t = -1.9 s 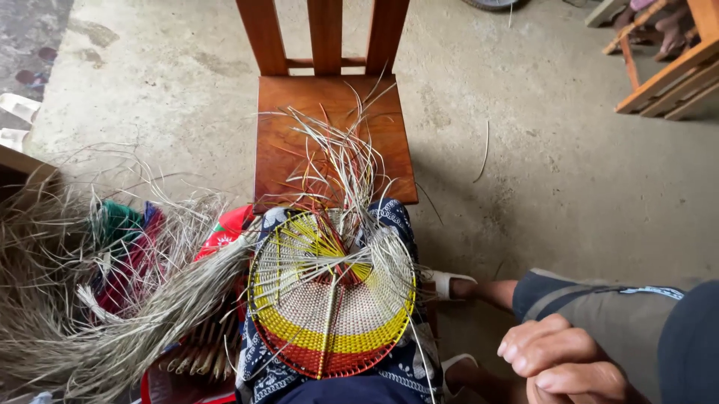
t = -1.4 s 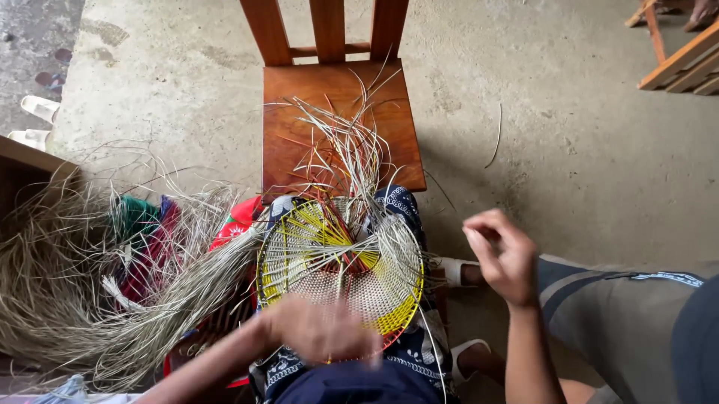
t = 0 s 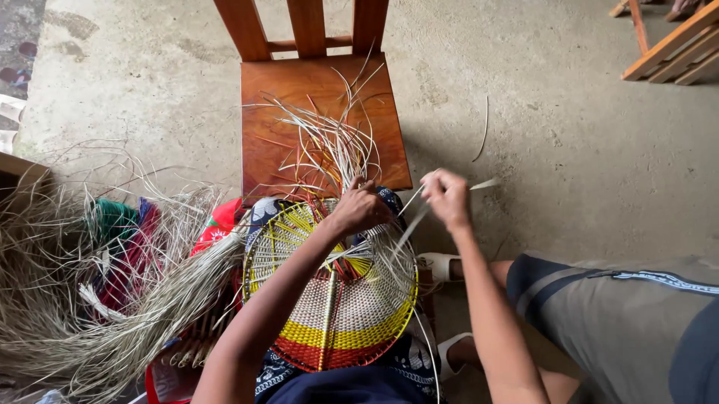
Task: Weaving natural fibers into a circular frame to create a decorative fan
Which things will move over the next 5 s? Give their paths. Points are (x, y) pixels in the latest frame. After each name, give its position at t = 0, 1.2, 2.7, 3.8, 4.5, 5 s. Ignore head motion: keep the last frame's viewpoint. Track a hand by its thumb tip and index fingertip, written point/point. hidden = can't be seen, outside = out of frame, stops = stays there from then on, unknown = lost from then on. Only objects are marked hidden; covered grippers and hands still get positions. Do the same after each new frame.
left hand: (391, 219)/(390, 217) (387, 203)/(384, 206) (392, 220)/(392, 217) (380, 225)/(376, 223) (382, 212)/(381, 213) (387, 213)/(389, 211)
right hand: (430, 179)/(424, 191) (403, 231)/(397, 235) (539, 144)/(527, 139) (400, 226)/(389, 219) (393, 221)/(388, 211) (522, 154)/(507, 143)

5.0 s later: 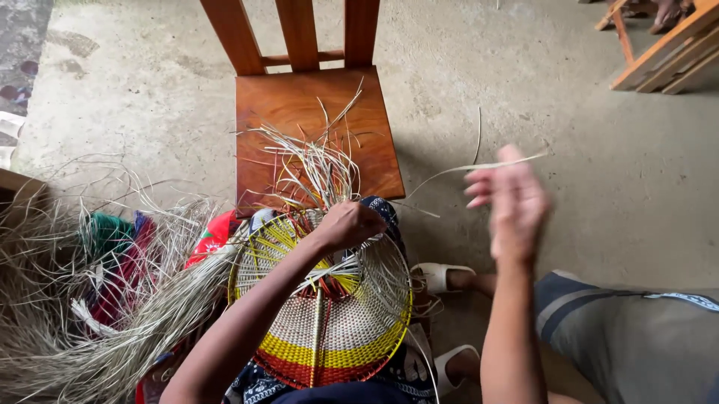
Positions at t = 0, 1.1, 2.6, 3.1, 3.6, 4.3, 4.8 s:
left hand: (380, 230)/(382, 228) (376, 239)/(369, 238) unknown
right hand: (511, 174)/(496, 163) (389, 241)/(381, 235) stops

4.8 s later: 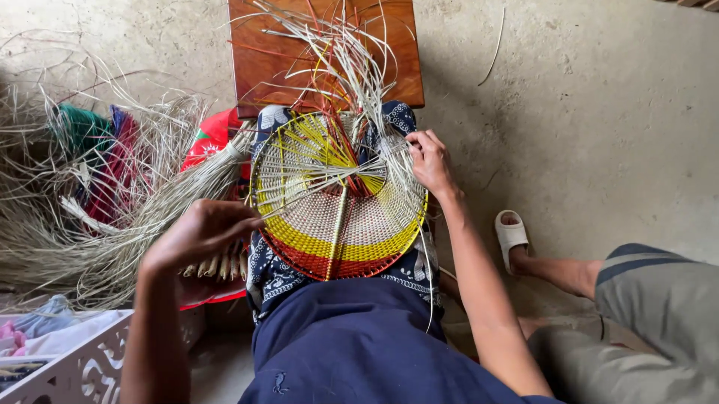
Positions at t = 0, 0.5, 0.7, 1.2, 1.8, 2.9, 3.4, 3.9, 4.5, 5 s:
round woven fiber fan: (339, 196) (340, 200) (342, 199) (344, 202) (344, 194) (333, 198) (293, 210) (328, 199) (351, 197) (347, 195)
left hand: (250, 225)/(258, 230) (322, 152)/(322, 141) (382, 155)/(376, 158) (364, 178)/(362, 180) (263, 235)/(262, 239) (258, 246)/(261, 245) (220, 238)/(198, 210) (258, 232)/(256, 223) (273, 233)/(274, 223) (177, 291)/(184, 290)
right hand: (411, 149)/(406, 142) (411, 150)/(405, 143) (413, 150)/(408, 142) (415, 150)/(409, 142) (413, 145)/(408, 138) (289, 212)/(285, 208) (247, 244)/(248, 251) (289, 219)/(290, 218) (298, 217)/(300, 217) (294, 222)/(295, 218)

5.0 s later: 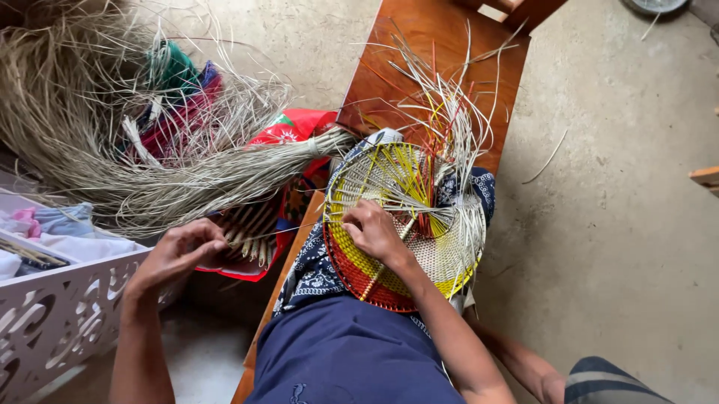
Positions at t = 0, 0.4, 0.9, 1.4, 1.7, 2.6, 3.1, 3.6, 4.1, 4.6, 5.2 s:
left hand: (224, 245)/(229, 247) (284, 257)/(282, 262) (322, 240)/(324, 236) (324, 229)/(327, 224) (333, 230)/(332, 222) (333, 222)/(332, 212) (329, 212)/(328, 201) (334, 209)/(335, 197) (340, 212)/(341, 203) stops
right hand: (346, 229)/(347, 226) (321, 232)/(317, 227) (312, 225)/(319, 234) (315, 227)/(325, 239) (330, 226)/(335, 227) (362, 215)/(360, 216) (351, 215)/(349, 211) (354, 207)/(356, 208) (361, 209)/(364, 210) (360, 205)/(363, 207) (352, 204)/(353, 206)

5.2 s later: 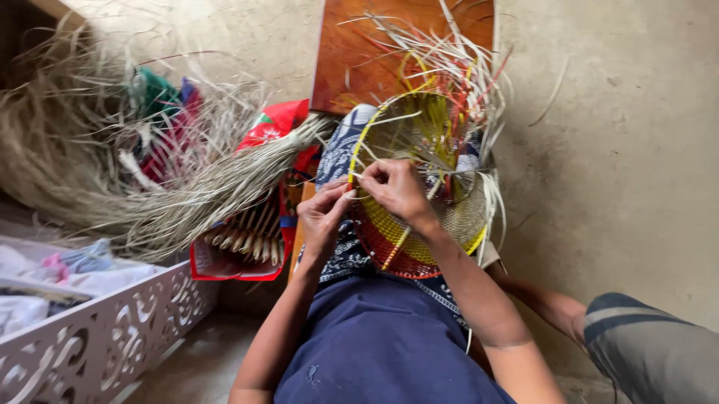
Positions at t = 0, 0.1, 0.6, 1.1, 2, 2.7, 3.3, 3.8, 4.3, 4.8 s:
round woven fiber fan: (420, 184) (423, 184) (422, 184) (422, 182) (417, 202) (415, 201) (409, 200) (402, 200) (393, 200) (388, 200)
left hand: (356, 195)/(352, 187) (357, 196)/(353, 186) (355, 195)/(352, 187) (350, 194)/(349, 185) (340, 215)/(336, 206) (338, 220)/(337, 211) (329, 212)/(326, 203) (301, 200)/(304, 189) (441, 177)/(438, 181) (437, 178)/(429, 181)
right hand: (363, 184)/(365, 185) (361, 179)/(362, 183) (351, 185)/(347, 187) (340, 182)/(345, 185) (379, 227)/(380, 237) (340, 219)/(346, 220) (356, 226)/(356, 228) (420, 217)/(425, 214) (481, 192)/(482, 187) (457, 198)/(459, 171)

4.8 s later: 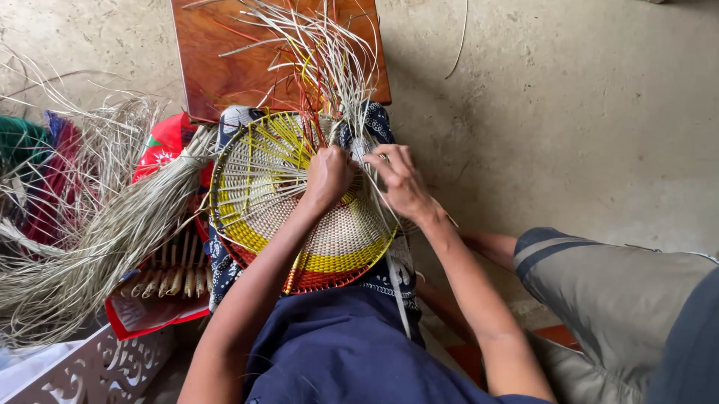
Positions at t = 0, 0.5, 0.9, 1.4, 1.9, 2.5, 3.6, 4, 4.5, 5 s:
left hand: (352, 165)/(346, 170) (355, 164)/(350, 167) (356, 165)/(351, 168) (356, 166)/(353, 167) (359, 159)/(359, 156) stops
right hand: (378, 181)/(369, 154) (398, 169)/(383, 135) (356, 154)/(364, 149) (359, 149)/(365, 146) (360, 147)/(365, 144) (364, 148)/(373, 145) (366, 151)/(367, 148) (370, 150)/(373, 148) (365, 158)/(369, 160) (367, 148)/(365, 147)

